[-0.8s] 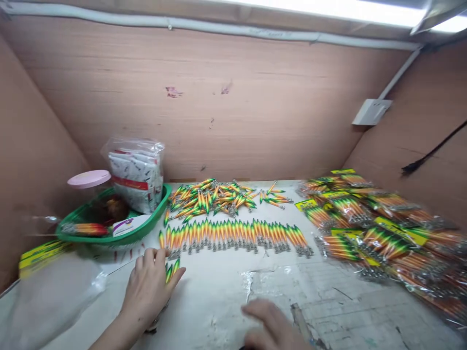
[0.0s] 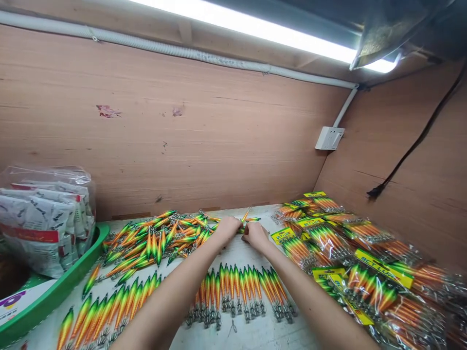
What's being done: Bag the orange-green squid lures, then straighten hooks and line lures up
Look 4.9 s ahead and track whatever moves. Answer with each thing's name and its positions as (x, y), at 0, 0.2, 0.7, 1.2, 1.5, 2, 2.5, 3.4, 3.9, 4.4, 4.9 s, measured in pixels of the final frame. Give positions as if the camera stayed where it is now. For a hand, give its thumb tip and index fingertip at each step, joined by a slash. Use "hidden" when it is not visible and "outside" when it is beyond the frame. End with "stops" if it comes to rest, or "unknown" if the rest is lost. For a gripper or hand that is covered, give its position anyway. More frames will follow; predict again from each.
orange-green squid lure: (232, 226) (231, 208) (194, 265) hidden hidden hidden hidden outside outside hidden hidden
orange-green squid lure: (244, 230) (243, 230) (243, 227) outside hidden hidden hidden outside outside hidden hidden
left hand: (247, 222)/(247, 217) (234, 206)/(234, 203) (195, 247)/(192, 240) outside/(114, 345) unknown
right hand: (243, 234)/(245, 230) (241, 231)/(243, 226) (237, 231)/(240, 227) outside unknown

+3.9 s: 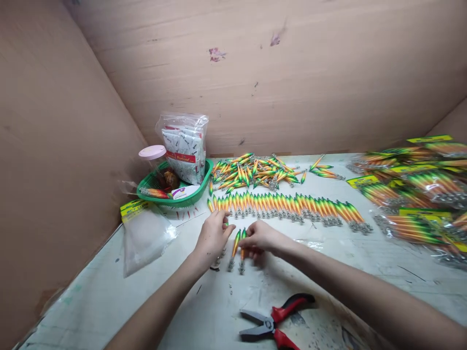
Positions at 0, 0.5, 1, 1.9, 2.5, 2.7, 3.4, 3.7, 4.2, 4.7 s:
orange-green squid lure: hidden hidden (323, 166) (341, 176) (307, 236) (300, 247) (246, 245) (242, 247) (244, 254) hidden
orange-green squid lure: hidden hidden (330, 176) (381, 172) (326, 233) (313, 244) (257, 245) (254, 245) (257, 249) (246, 244)
left hand: (232, 228)/(232, 220) (234, 236)/(236, 230) (331, 180)/(329, 175) (337, 182)/(333, 180) (300, 225)/(298, 210) (293, 238)/(295, 218) (248, 236)/(250, 225) (246, 233)/(248, 226) (257, 237)/(256, 227) (254, 224)/(254, 217)
right hand: (232, 247)/(246, 244) (321, 184)/(321, 185) (324, 168)/(326, 167) (375, 168)/(375, 172) (331, 236)/(320, 224) (316, 249)/(309, 237) (251, 243)/(258, 236) (244, 242)/(253, 237) (257, 245)/(259, 243) (246, 239)/(248, 232)

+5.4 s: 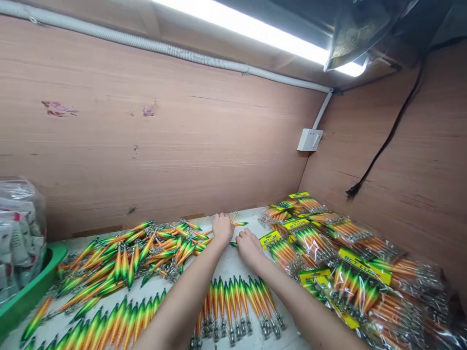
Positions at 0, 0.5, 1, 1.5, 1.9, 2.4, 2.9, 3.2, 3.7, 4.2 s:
orange-green squid lure: (232, 219) (229, 223) (240, 216) outside hidden outside hidden hidden hidden hidden
orange-green squid lure: (235, 244) (268, 248) (264, 287) outside hidden outside outside hidden hidden hidden
orange-green squid lure: hidden hidden hidden (216, 248) (216, 248) (216, 248) (216, 248) (217, 250) (220, 254) outside
orange-green squid lure: (239, 224) (239, 224) (239, 224) (239, 224) (239, 224) (239, 224) (239, 224) (238, 225) (247, 229) outside
left hand: (234, 224)/(230, 218) (229, 229)/(224, 224) (243, 217)/(241, 214) outside unknown
right hand: (231, 247)/(233, 241) (264, 243)/(266, 244) unknown

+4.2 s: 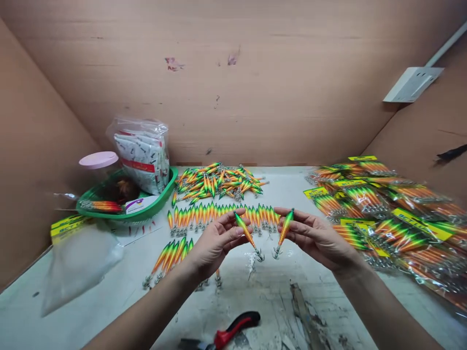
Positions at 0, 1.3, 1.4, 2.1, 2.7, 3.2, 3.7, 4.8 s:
orange-green squid lure: (246, 231) (220, 249) (221, 249) (218, 257) (218, 257) (218, 257) (218, 257) hidden
orange-green squid lure: (285, 229) (228, 259) (228, 259) (227, 258) (227, 258) (227, 258) (227, 258) hidden
orange-green squid lure: hidden hidden hidden (242, 172) (243, 162) (232, 167) (249, 211) (236, 255)
orange-green squid lure: hidden hidden hidden (255, 180) (258, 168) (274, 171) (271, 206) (249, 256)
left hand: (246, 228)/(244, 212) (215, 251)/(218, 244) (217, 245)/(219, 239) (251, 172)/(247, 170) (246, 158)/(245, 159) (235, 159)/(233, 159) (250, 205)/(250, 200) (237, 248)/(237, 235)
right hand: (290, 224)/(279, 213) (223, 252)/(227, 246) (228, 244)/(230, 240) (254, 180)/(256, 178) (262, 160)/(263, 158) (275, 163)/(276, 162) (271, 192)/(269, 191) (241, 244)/(247, 242)

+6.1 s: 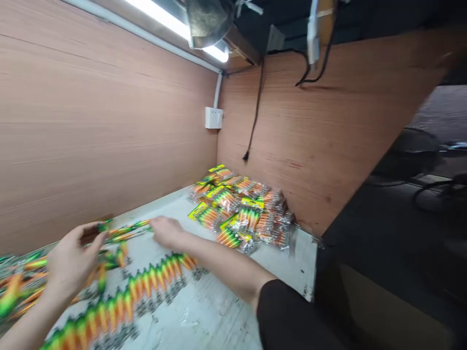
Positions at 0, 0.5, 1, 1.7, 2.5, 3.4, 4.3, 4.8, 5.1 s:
orange-green squid lure: (104, 227) outside outside outside outside stops
orange-green squid lure: hidden (141, 329) outside outside hidden hidden outside hidden hidden
left hand: (115, 229)/(109, 230) outside/(81, 346) outside outside unknown

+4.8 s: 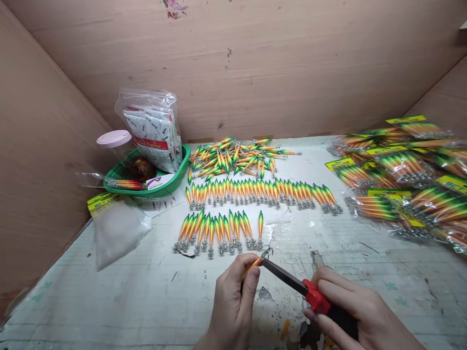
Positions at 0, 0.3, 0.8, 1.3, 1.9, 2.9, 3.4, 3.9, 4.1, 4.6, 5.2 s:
red and black pliers: (312, 295) (344, 267) (309, 291) (307, 294) (304, 294) (254, 298) (267, 293) stops
orange-green squid lure: (252, 267) (239, 258) (255, 263) (249, 272) (250, 262) (261, 228) (259, 231) (259, 223) stops
left hand: (254, 266)/(261, 267) (237, 251)/(243, 265) (256, 259)/(258, 274) (255, 268)/(260, 269) (249, 257)/(252, 273) (262, 230)/(269, 238) (263, 227)/(267, 229) (263, 182)/(266, 182) (282, 161)/(282, 158) (284, 157)/(280, 152) (284, 151)/(287, 152)
right hand: (311, 305)/(321, 324) (340, 283)/(343, 284) (311, 305)/(318, 322) (308, 309)/(312, 322) (305, 308)/(315, 328) (259, 293)/(254, 286) (359, 262)/(357, 276) (398, 243)/(393, 247) (313, 171)/(311, 175) unknown

